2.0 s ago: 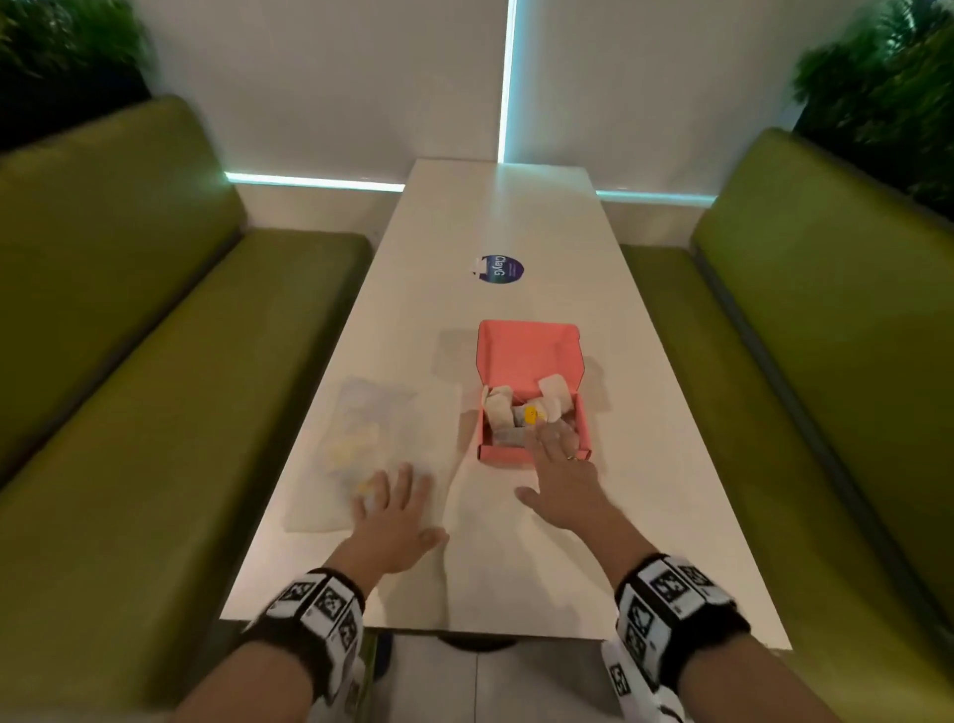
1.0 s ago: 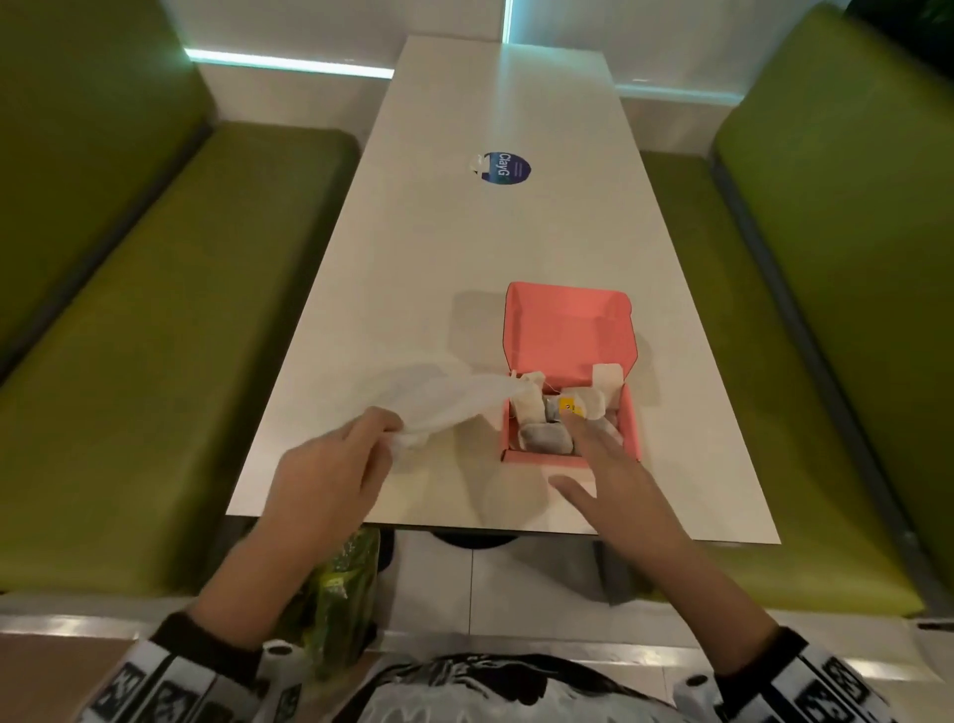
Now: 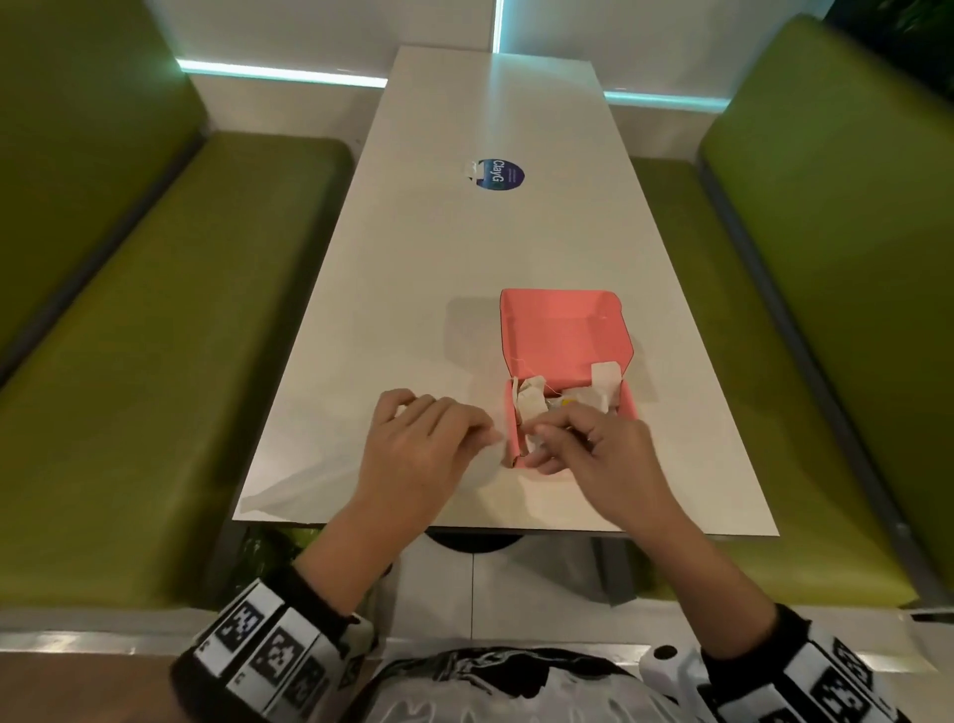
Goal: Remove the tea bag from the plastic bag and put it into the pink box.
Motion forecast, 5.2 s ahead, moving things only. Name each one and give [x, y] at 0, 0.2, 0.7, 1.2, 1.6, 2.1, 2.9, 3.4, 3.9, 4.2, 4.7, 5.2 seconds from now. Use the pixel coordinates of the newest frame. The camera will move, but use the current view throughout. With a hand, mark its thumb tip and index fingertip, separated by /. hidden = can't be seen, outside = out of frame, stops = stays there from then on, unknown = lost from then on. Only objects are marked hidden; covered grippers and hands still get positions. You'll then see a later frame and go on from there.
translucent plastic bag: [325, 480] [308, 470] [291, 497] [390, 456] [401, 455] [437, 460] [431, 463] [440, 459] [403, 412] [342, 401] [377, 414] [377, 414]
bunch of tea bags with yellow tags: hidden hidden hidden hidden hidden hidden [417, 457] [425, 461] [427, 415] [469, 392] [520, 397] [478, 415]
left hand: [496, 421]/[471, 425] [463, 419]/[439, 420] [462, 439]/[430, 439] [262, 461]/[246, 467] [281, 464]/[278, 465] [384, 498]/[392, 488] [374, 499]/[399, 409] [388, 511]/[411, 401] [375, 463]/[367, 368] [383, 450]/[385, 364] [451, 410]/[439, 381] [477, 369]/[483, 407]
right hand: [540, 430]/[523, 429] [525, 430]/[514, 411] [476, 441]/[468, 444] [525, 412]/[517, 414] [540, 411]/[535, 412] [538, 415]/[533, 417] [482, 487]/[466, 482] [452, 464]/[451, 451] [463, 398]/[446, 397] [488, 391]/[475, 383] [537, 394]/[532, 382] [484, 437]/[471, 405]

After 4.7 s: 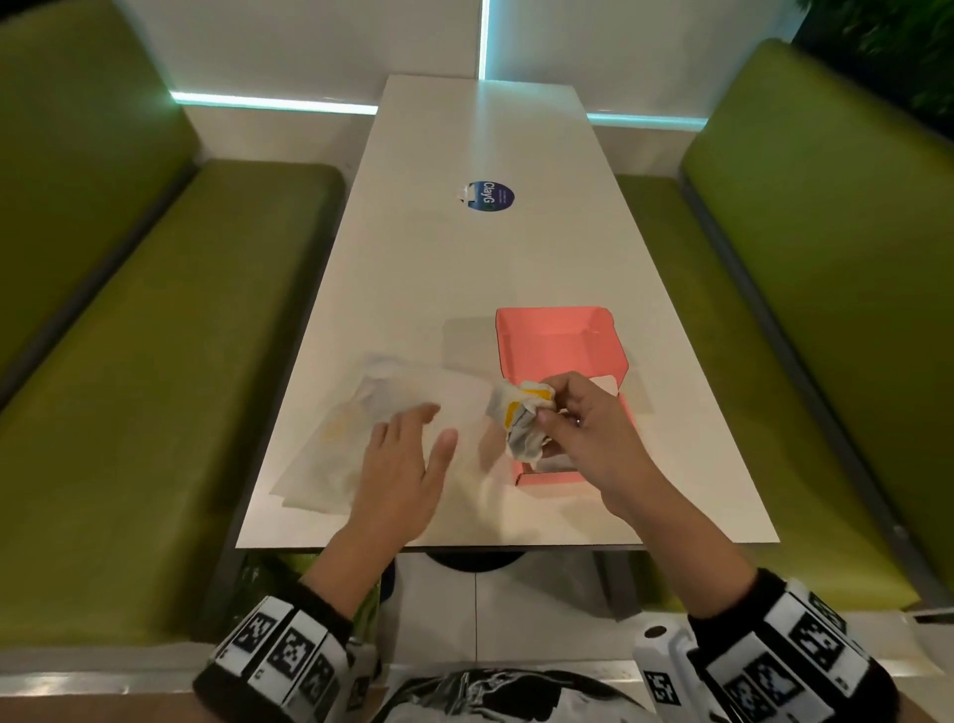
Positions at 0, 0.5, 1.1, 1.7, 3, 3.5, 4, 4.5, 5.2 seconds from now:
pink cardboard box: [563, 388] [563, 388] [557, 440] [554, 449] stops
bunch of tea bags with yellow tags: [522, 416] [481, 435] [477, 477] [477, 495] [484, 489] [474, 498] stops
white tea bag: hidden hidden [517, 465] [517, 465] [536, 447] [532, 470] [524, 468] [514, 464] [515, 459]
left hand: [454, 430]/[440, 402] [478, 389]/[484, 426] [508, 481]/[503, 458] [505, 489]/[477, 459] [515, 483]/[519, 462] [508, 498]/[485, 444] [510, 501]/[476, 443] [508, 502]/[479, 448] [502, 501]/[489, 461]
right hand: [537, 411]/[532, 400] [487, 456]/[473, 424] [555, 529]/[535, 525] [542, 527]/[524, 500] [549, 426]/[545, 426] [543, 450]/[536, 453] [527, 460]/[527, 458] [523, 451]/[518, 442] [533, 492]/[535, 466]

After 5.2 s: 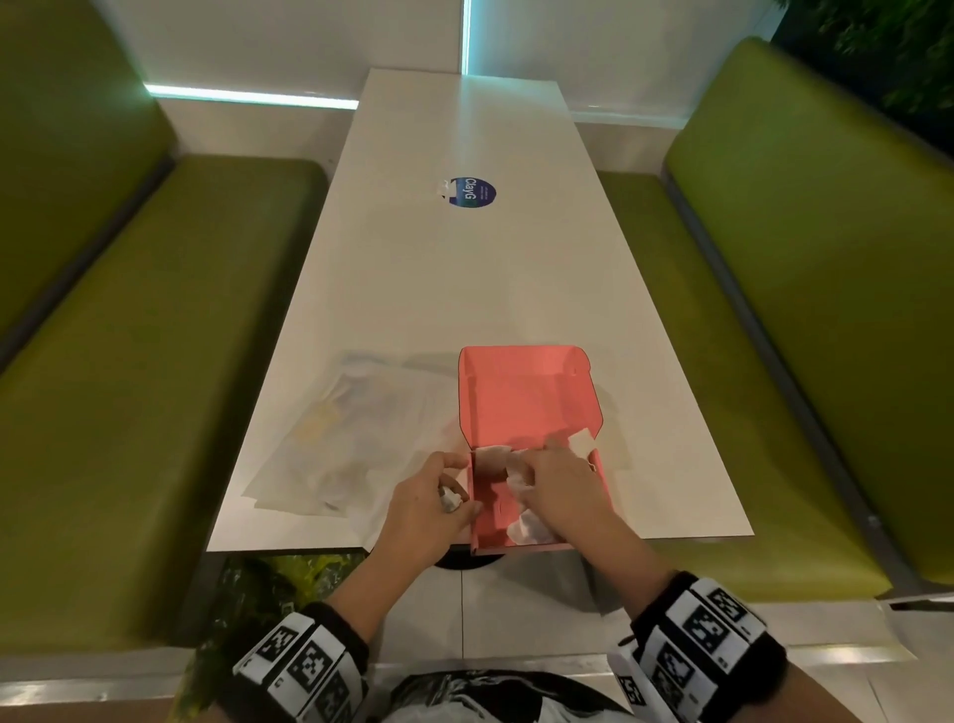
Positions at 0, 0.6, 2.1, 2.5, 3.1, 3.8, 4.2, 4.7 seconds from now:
bunch of tea bags with yellow tags: [450, 496] [475, 491] [441, 458] [455, 474] [464, 489] [449, 494] stops
white tea bag: [517, 477] [522, 473] [485, 452] [504, 476] [510, 499] [493, 475] stops
left hand: [479, 499]/[466, 459] [520, 491]/[517, 487] [466, 430]/[473, 439] [493, 451]/[496, 475] [506, 474]/[499, 496] [483, 501]/[461, 456] stops
right hand: [511, 489]/[513, 463] [512, 489]/[514, 459] [488, 511]/[497, 533] [512, 498]/[496, 506] [507, 458]/[506, 475] [501, 462]/[494, 466] [501, 447]/[494, 441] [513, 444]/[506, 442]

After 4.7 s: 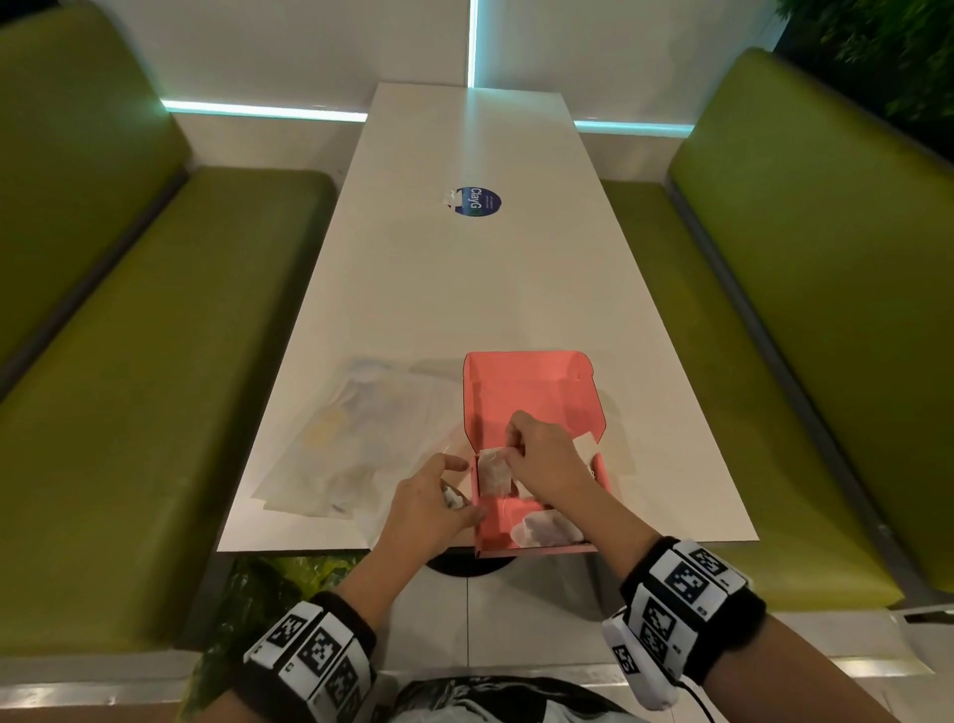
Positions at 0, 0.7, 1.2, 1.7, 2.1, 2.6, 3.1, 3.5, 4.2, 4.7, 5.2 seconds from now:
bunch of tea bags with yellow tags: [453, 496] [451, 496] [452, 497] [448, 474] [471, 471] [462, 469] [457, 467] [447, 461] [435, 449] [427, 447] [450, 456]
white tea bag: hidden hidden [526, 473] [526, 460] [511, 478] [511, 470] [510, 470] [495, 461] [485, 443] [473, 439] [501, 459]
left hand: [488, 506]/[466, 463] [490, 506]/[463, 457] [489, 505]/[462, 457] [486, 462]/[480, 450] [509, 463]/[510, 464] [504, 460]/[493, 465] [494, 458]/[503, 437] [477, 436]/[484, 443] [462, 420]/[471, 427] [454, 418]/[462, 425] [481, 432]/[491, 438]
right hand: [517, 448]/[510, 446] [511, 482]/[507, 483] [542, 444]/[536, 444] [538, 442]/[538, 434] [516, 458]/[518, 435] [525, 463]/[525, 470] [532, 421]/[519, 434] [522, 447]/[522, 459] [595, 457]/[573, 446] [512, 469]/[512, 483] [495, 505]/[494, 509]

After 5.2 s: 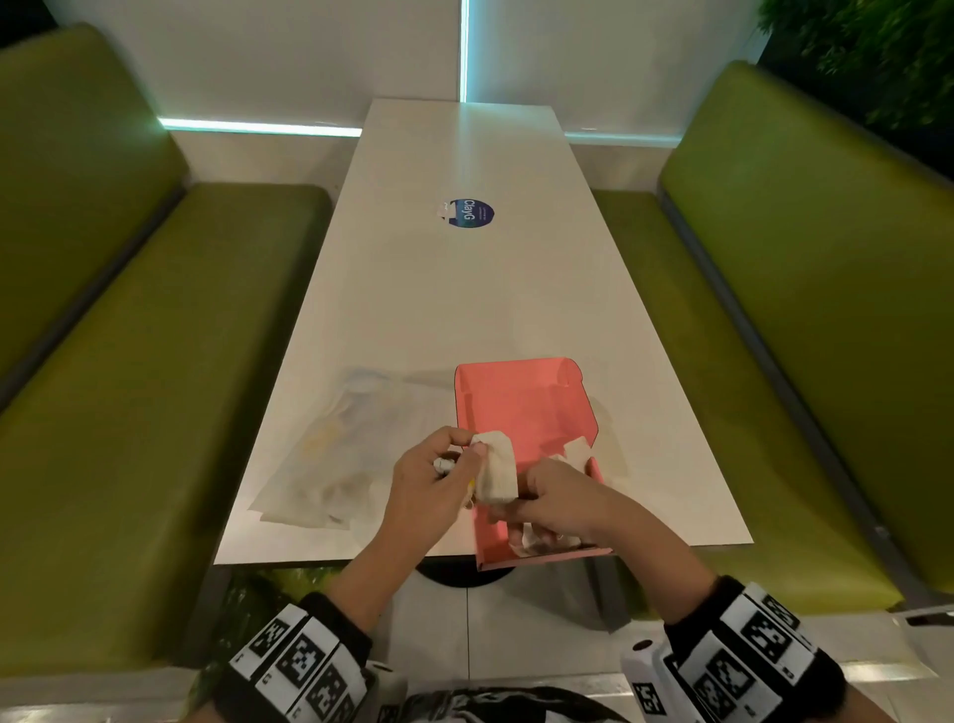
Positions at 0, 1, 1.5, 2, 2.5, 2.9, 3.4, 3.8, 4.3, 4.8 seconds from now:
bunch of tea bags with yellow tags: [444, 465] [445, 483] [450, 510] stops
white tea bag: [495, 467] [497, 491] [488, 488] stops
tea bag with yellow tag: [550, 499] [550, 499] [550, 499] [550, 499] [550, 499] [536, 500] [549, 475] [524, 498] [517, 478] [521, 474]
left hand: [475, 441]/[484, 446] [484, 474]/[470, 461] [484, 529]/[465, 466] [484, 528]/[466, 467] [486, 530]/[468, 471] [486, 529]/[467, 471] [497, 528]/[471, 477] stops
right hand: [490, 513]/[489, 517] [515, 488]/[508, 483] [497, 482]/[492, 479] [504, 506]/[487, 503] [556, 466]/[553, 472] [552, 481]/[558, 471] [558, 464]/[561, 468] [526, 485]/[516, 485] [531, 461]/[522, 469] [545, 459]/[535, 444]

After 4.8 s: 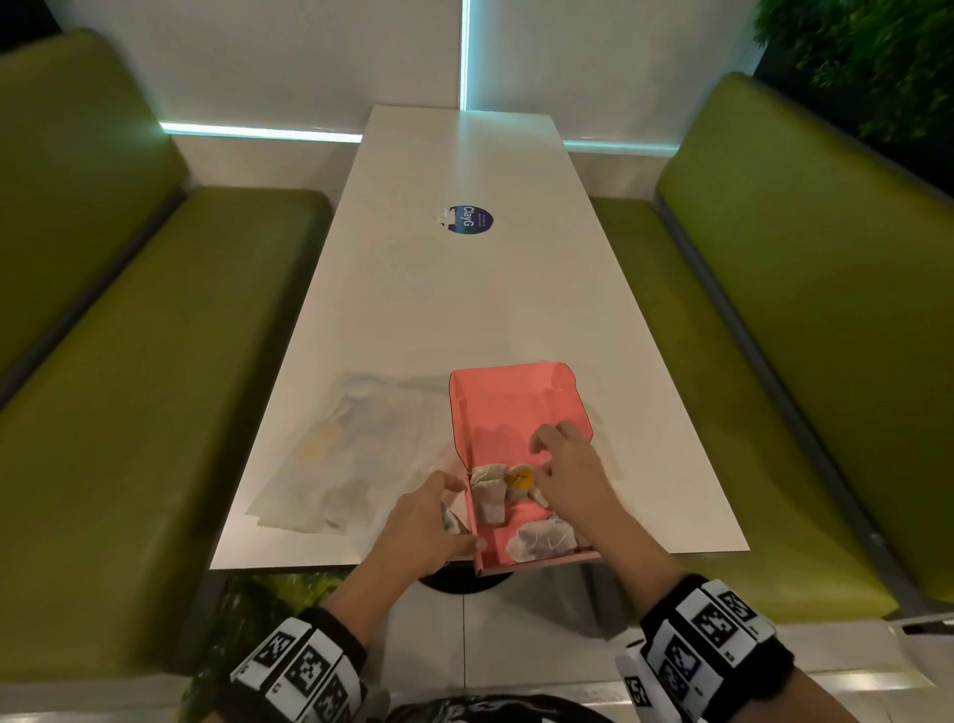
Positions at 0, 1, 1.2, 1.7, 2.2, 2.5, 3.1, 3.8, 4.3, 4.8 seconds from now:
bunch of tea bags with yellow tags: [452, 520] [442, 504] [445, 506] [450, 521] [449, 521] [449, 521] [450, 523] [471, 492] [474, 489] [444, 497]
white tea bag: [571, 446] [568, 427] [552, 492] [497, 504] [490, 509] stops
grayish tea bag: hidden hidden hidden hidden hidden hidden hidden [540, 477] [548, 443] [530, 467]
left hand: [491, 537]/[465, 481] [484, 498]/[458, 472] [486, 506]/[462, 475] [484, 535]/[465, 474] [489, 534]/[469, 471] [486, 535]/[468, 467] [486, 533]/[465, 471] [514, 490]/[505, 468] [507, 477]/[512, 465] [474, 485]/[471, 480]
right hand: [542, 465]/[533, 450] [583, 433]/[570, 430] [566, 478]/[547, 477] [503, 522]/[507, 519] [511, 492]/[496, 472] [500, 524]/[496, 526] [548, 484]/[549, 487] [540, 466]/[543, 455] [560, 420]/[558, 425] [536, 487]/[538, 479]

